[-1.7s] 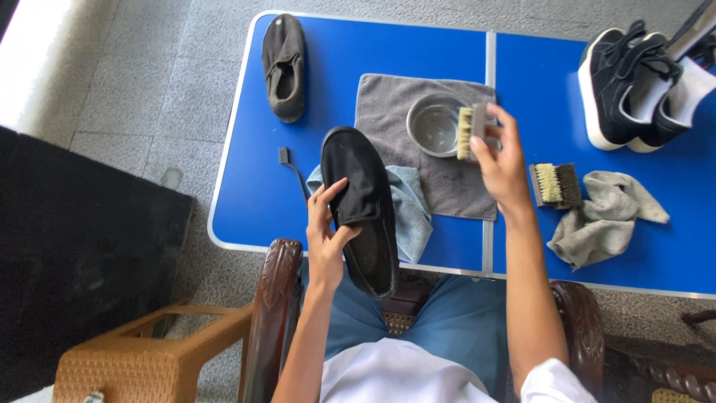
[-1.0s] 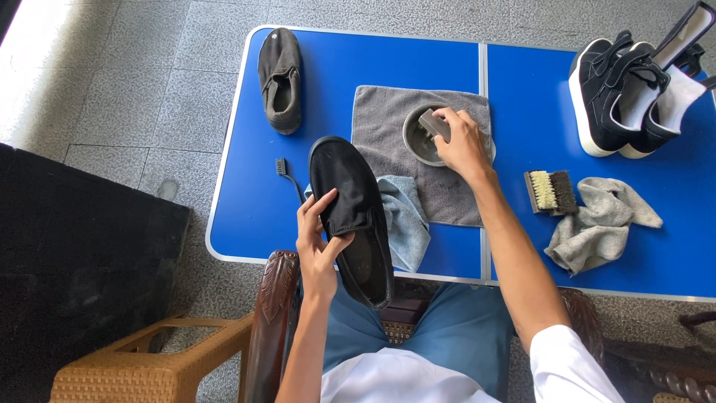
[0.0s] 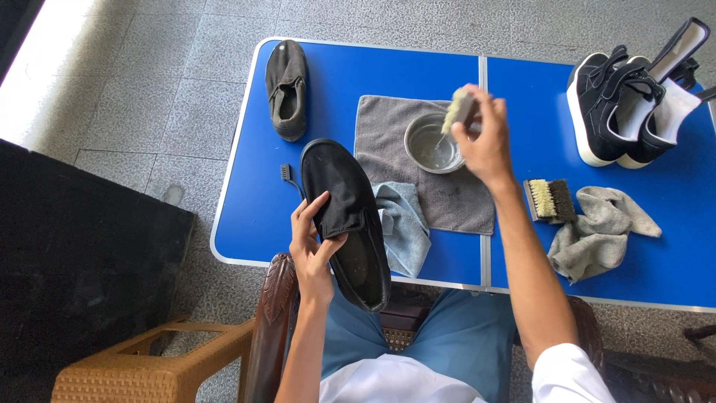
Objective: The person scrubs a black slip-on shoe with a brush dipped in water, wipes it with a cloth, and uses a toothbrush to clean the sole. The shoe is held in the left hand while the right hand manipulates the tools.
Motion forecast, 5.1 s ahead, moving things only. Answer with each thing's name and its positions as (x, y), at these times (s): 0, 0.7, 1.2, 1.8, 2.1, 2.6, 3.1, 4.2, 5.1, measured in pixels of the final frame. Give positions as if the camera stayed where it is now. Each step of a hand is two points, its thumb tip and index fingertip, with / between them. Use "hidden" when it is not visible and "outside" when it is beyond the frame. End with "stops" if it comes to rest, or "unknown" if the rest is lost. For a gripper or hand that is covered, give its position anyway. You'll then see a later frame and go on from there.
black slip-on shoe: (346, 222) (349, 222) (352, 223) (352, 222) (354, 225) (354, 222) (354, 222) (346, 205) (369, 218)
wooden brush with pale bristles: (460, 112) (507, 52) (437, 128) (459, 105) (458, 102) (443, 127) (454, 116) (376, 239) (376, 266)
left hand: (342, 233)/(323, 196) (345, 235)/(329, 196) (348, 234)/(327, 194) (348, 234)/(333, 196) (349, 237)/(333, 198) (351, 237)/(331, 194) (351, 235)/(330, 192) (358, 217)/(336, 190) (369, 224)/(359, 199)
right hand: (458, 121)/(466, 87) (498, 78)/(530, 41) (441, 138)/(443, 108) (460, 118)/(454, 116) (456, 112)/(479, 76) (442, 140)/(451, 111) (452, 125)/(461, 100) (378, 268)/(389, 225) (397, 290)/(384, 271)

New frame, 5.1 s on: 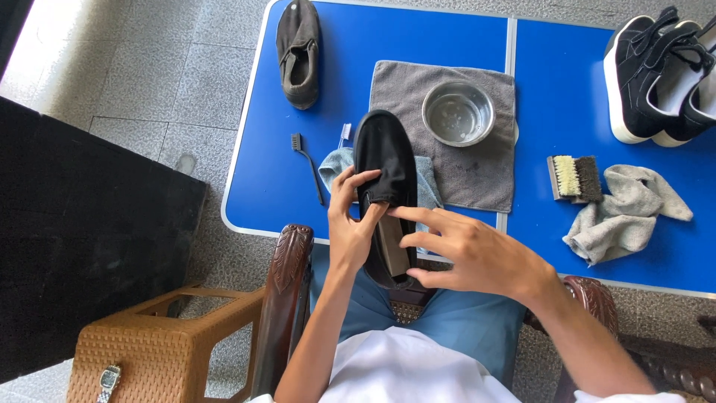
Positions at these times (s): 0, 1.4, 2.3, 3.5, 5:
black slip-on shoe: (386, 193) (397, 198) (385, 194) (391, 199) (290, 199)
wooden brush with pale bristles: (392, 243) (404, 239) (399, 244) (447, 221) (463, 180)
left hand: (386, 199)/(376, 172) (387, 225)/(376, 182) (376, 226)/(363, 181) (383, 217)/(372, 177) (279, 231)/(258, 186)
right hand: (413, 268)/(400, 248) (396, 268)/(403, 235) (406, 269)/(403, 250) (467, 265)/(470, 201) (401, 157)/(394, 153)

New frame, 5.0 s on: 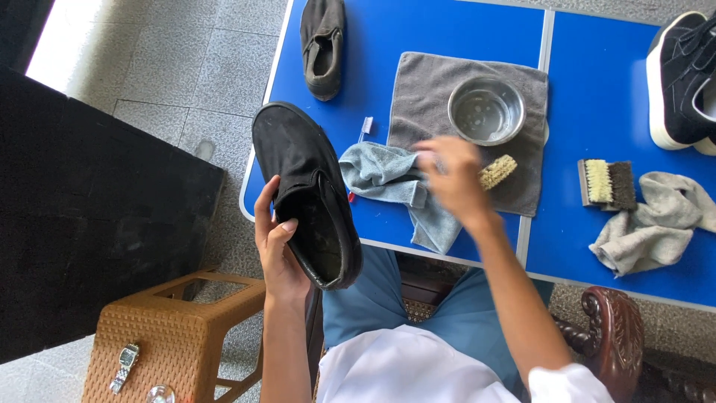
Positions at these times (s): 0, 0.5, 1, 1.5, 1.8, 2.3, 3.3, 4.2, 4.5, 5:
black slip-on shoe: (308, 193) (323, 191) (341, 198) (364, 202) (363, 203) (363, 203) (381, 198) stops
lilac toothbrush with red tip: (361, 142) (351, 124) (487, 103) (500, 125) (491, 127) (504, 119) (516, 120) (519, 132) (533, 117) (491, 196)
left hand: (296, 225)/(276, 177) (312, 224)/(293, 175) (335, 234)/(316, 181) (358, 239)/(340, 185) (358, 239)/(340, 185) (358, 239)/(340, 186) (369, 228)/(349, 170) stops
right hand: (423, 154)/(416, 149) (352, 126)/(356, 138) (475, 92)/(475, 99) (503, 120)/(502, 124) (489, 130)/(491, 127) (500, 125)/(499, 121) (516, 124)/(516, 113) (523, 138)/(520, 123) (533, 122)/(533, 108) (493, 195)/(492, 191)

